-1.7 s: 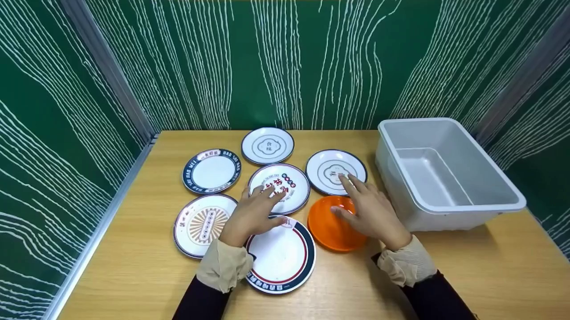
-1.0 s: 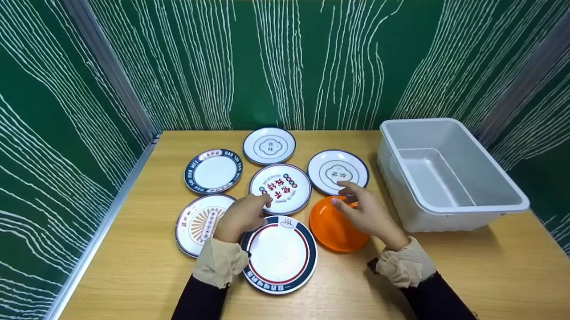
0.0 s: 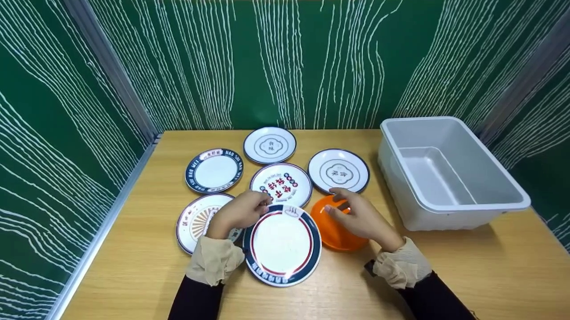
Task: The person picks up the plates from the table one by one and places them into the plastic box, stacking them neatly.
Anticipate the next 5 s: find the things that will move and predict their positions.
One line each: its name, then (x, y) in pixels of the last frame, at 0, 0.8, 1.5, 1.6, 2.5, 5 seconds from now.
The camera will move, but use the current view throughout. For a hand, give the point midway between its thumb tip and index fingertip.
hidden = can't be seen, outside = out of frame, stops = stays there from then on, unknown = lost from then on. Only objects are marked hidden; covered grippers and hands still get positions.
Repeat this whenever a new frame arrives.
white plate with dark rim and red ring: (282, 245) (297, 201) (313, 194) (316, 194) (422, 119) (430, 172)
left hand: (281, 206) (276, 181) (287, 176) (288, 176) (219, 190) (207, 207)
right hand: (339, 198) (343, 191) (363, 184) (366, 181) (471, 121) (454, 174)

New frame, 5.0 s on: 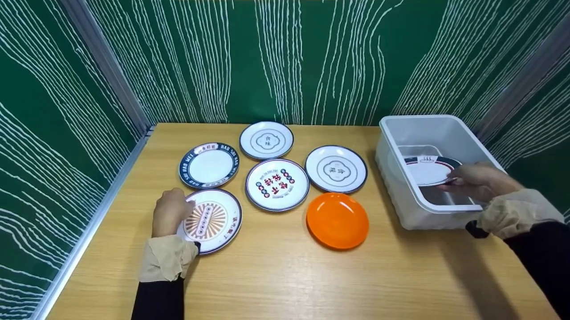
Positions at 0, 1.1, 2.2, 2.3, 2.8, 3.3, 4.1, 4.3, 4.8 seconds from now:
white plate with orange sunburst pattern: (208, 221) (209, 222) (233, 168) (238, 163) (265, 155) (285, 155) (350, 130) (382, 124) (440, 128)
left hand: (201, 202) (198, 207) (212, 166) (217, 163) (245, 166) (270, 172) (238, 170) (215, 171) (200, 175)

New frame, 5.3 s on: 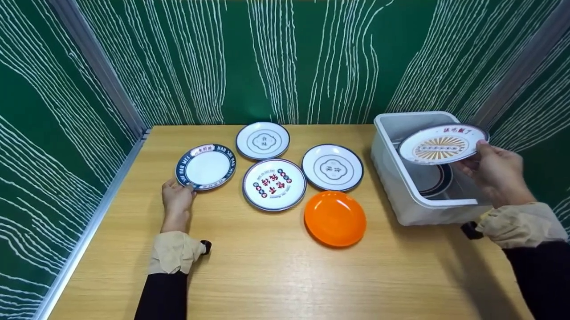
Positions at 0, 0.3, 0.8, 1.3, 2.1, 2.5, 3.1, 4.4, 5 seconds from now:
white plate with orange sunburst pattern: (443, 145) (435, 156) (429, 164) (426, 166) (422, 169) stops
white plate with blue lettered rim: (206, 167) (204, 164) (205, 163) (206, 162) (206, 163) (206, 159) (238, 146) (307, 164) (357, 140)
left hand: (194, 180) (201, 182) (198, 182) (197, 178) (200, 176) (200, 170) (223, 159) (287, 175) (263, 178)
right hand: (483, 141) (470, 149) (461, 159) unknown

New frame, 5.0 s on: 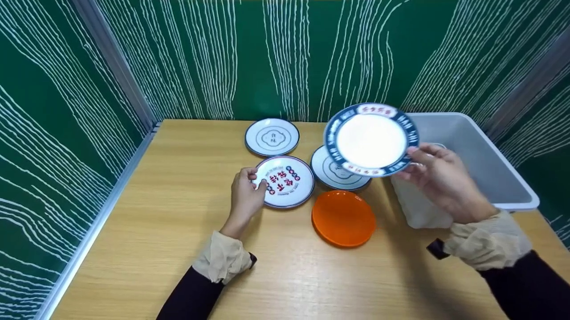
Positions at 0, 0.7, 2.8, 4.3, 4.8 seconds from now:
white plate with blue lettered rim: (371, 140) (439, 128) (437, 167) (445, 177) (445, 177)
left hand: (273, 174) (267, 183) (267, 186) (264, 174) (271, 167)
right hand: (417, 146) (481, 138) (478, 158) (466, 134) (390, 144)

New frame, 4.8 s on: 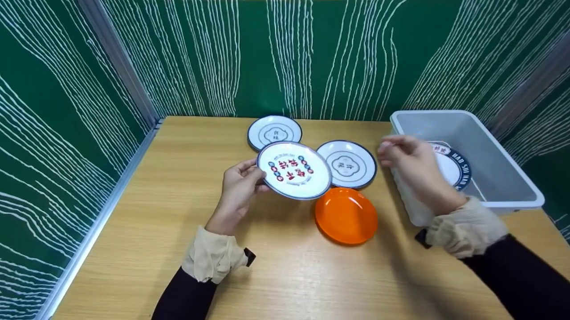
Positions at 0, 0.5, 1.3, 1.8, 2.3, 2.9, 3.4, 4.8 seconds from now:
white plate with red characters and colored dots: (294, 171) (314, 169) (367, 156) (457, 130) (484, 139) (473, 151) (465, 161) (443, 165)
orange plate: (346, 216) (346, 216) (346, 216) (346, 216) (346, 216) (347, 215) (338, 218) (324, 204)
left hand: (274, 164) (290, 169) (311, 183) (319, 199) (326, 203) (332, 208) (326, 208) (311, 194)
right hand: (394, 141) (362, 165) (404, 158) (475, 141) (508, 151) (496, 159) (488, 163) (469, 154)

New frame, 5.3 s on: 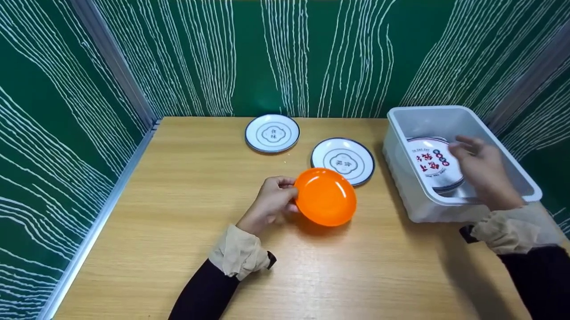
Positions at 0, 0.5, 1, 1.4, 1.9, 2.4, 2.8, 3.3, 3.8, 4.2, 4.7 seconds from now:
orange plate: (324, 196) (337, 190) (341, 188) (358, 180) (413, 152) (464, 146) (453, 152) (451, 158) (431, 161) stops
white plate with thin blue rim and cloud emblem: (343, 162) (343, 162) (343, 162) (343, 162) (343, 162) (343, 162) (346, 170) (346, 167) (339, 171) (334, 174) (331, 182)
left hand: (311, 188) (320, 183) (322, 183) (320, 176) (319, 172) (328, 168) (331, 167) (330, 169) (327, 170) (325, 169) (317, 171)
right hand: (463, 136) (400, 145) (375, 172) (391, 166) (451, 145) (496, 142) (492, 150) (487, 149) (474, 145) (472, 145) (469, 138)

